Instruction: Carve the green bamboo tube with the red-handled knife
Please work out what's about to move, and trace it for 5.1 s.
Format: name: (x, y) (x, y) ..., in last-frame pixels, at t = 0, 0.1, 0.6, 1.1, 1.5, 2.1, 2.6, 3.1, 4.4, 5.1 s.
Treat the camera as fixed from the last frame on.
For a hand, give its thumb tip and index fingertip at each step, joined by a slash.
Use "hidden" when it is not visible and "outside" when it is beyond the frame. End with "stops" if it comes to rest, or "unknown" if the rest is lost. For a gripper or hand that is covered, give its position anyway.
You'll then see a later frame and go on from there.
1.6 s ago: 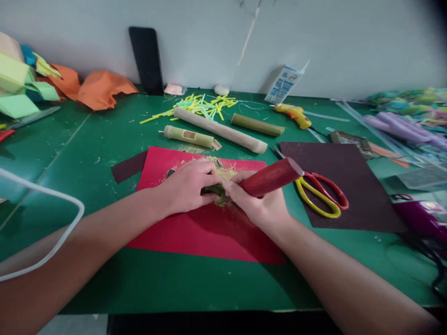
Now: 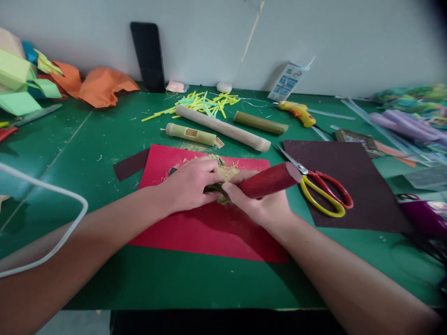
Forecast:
red-handled carving knife: (263, 183) (268, 181) (286, 172) (273, 174) (277, 170) (276, 176) (287, 179) (289, 167) (274, 175) (285, 174)
left hand: (222, 191)/(222, 189) (222, 191)/(220, 190) (222, 192)/(219, 188) (222, 192)/(220, 189) (221, 193)/(219, 189) (220, 192)/(220, 187) (222, 190)/(219, 183) stops
right hand: (223, 185)/(229, 195) (224, 183)/(230, 193) (241, 164)/(244, 180) (229, 177)/(239, 191) (234, 171)/(239, 188) (234, 170)/(240, 179) (241, 167)/(243, 172) (240, 164)/(245, 161) (230, 172)/(238, 173) (235, 169)/(249, 177)

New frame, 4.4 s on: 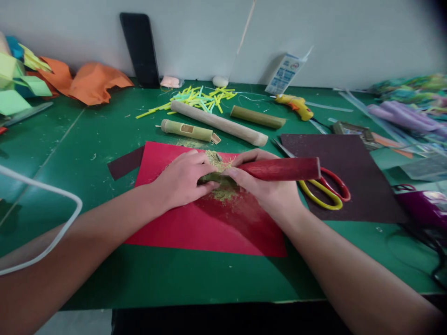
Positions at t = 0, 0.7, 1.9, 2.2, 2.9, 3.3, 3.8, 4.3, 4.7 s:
red-handled carving knife: (271, 169) (281, 167) (279, 167) (277, 161) (272, 156) stops
left hand: (217, 183)/(218, 176) (217, 183)/(215, 177) (217, 186)/(214, 177) (218, 187)/(212, 181) (217, 184)/(218, 177) (219, 187)/(219, 181) (218, 184)/(216, 180) (221, 187)/(221, 183) (222, 191)/(219, 185)
right hand: (227, 167)/(235, 168) (231, 165)/(246, 172) (232, 162)/(239, 169) (234, 159)/(237, 168) (231, 158)/(234, 169) (230, 159)/(236, 171) (230, 155)/(234, 168) (231, 158)/(237, 172) (231, 158)/(236, 173)

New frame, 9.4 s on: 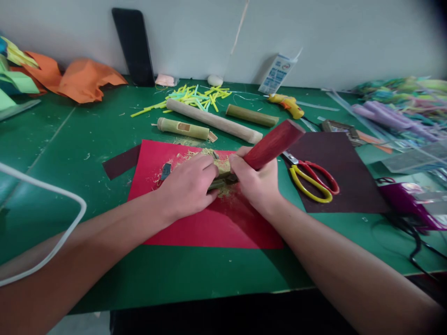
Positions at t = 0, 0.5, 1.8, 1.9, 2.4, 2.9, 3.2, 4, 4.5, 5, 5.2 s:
red-handled carving knife: (267, 149) (269, 151) (263, 149) (252, 155) (253, 149) (260, 149) (253, 152) (278, 154) (244, 178) (185, 135) (191, 137)
green bamboo tube: (219, 181) (218, 181) (215, 179) (214, 180) (214, 180) (215, 181) (214, 181) (216, 176) (208, 184) (205, 181) (202, 182)
left hand: (215, 186)/(216, 178) (215, 184)/(213, 179) (216, 184)/(217, 177) (216, 184)/(218, 179) (217, 184)/(217, 176) (216, 185)/(218, 177) (215, 185)/(218, 176) (208, 183)/(207, 179) (243, 191)/(250, 159) (192, 135)/(192, 135) (201, 134)/(196, 141)
right hand: (232, 159)/(238, 173) (231, 159)/(235, 171) (228, 158)/(234, 171) (223, 163)/(233, 176) (222, 160)/(234, 172) (226, 158)/(233, 174) (222, 163)/(235, 177) (231, 150)/(236, 164) (216, 176)/(217, 174) (221, 189)/(217, 174) (219, 189)/(211, 178)

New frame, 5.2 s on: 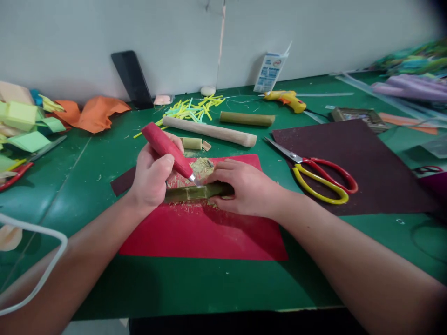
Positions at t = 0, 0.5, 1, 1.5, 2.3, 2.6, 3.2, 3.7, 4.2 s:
red-handled carving knife: (172, 154) (186, 161) (196, 164) (189, 166) (189, 162) (174, 163) (173, 167) (170, 164) (169, 174)
green bamboo tube: (196, 193) (200, 196) (209, 196) (205, 197) (206, 198) (199, 199) (196, 198) (201, 188) (205, 188)
left hand: (179, 151)/(179, 156) (193, 166)/(194, 162) (205, 177)/(203, 168) (196, 188)/(204, 185) (206, 189)/(201, 191) (201, 184)/(199, 186) (206, 176)/(204, 167) (203, 167)/(203, 163) (198, 172)/(199, 176)
right hand: (213, 199)/(205, 188) (206, 204)/(203, 193) (208, 204)/(207, 198) (208, 203)/(204, 197) (202, 204)/(201, 196) (204, 205)/(202, 195) (213, 201)/(211, 193) (215, 195)/(213, 182) (212, 196)/(213, 189)

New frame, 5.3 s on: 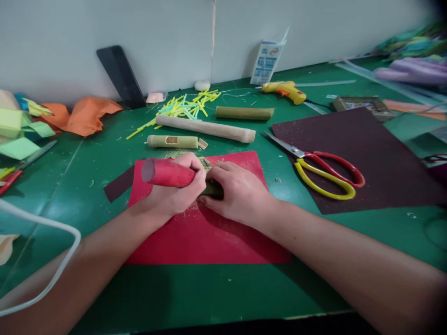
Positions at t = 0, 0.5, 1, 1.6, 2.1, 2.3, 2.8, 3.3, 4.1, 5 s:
red-handled carving knife: (172, 175) (177, 181) (163, 170) (177, 170) (169, 169) (172, 168) (172, 171) (159, 169) (175, 159) (176, 177)
right hand: (204, 195)/(208, 187) (204, 190)/(210, 187) (202, 192)/(211, 189) (204, 192)/(206, 186) (202, 193)/(210, 186) (202, 193)/(210, 185) (205, 190)/(212, 186) (204, 191)/(212, 185) (210, 194)/(219, 188) (205, 196)/(212, 190)

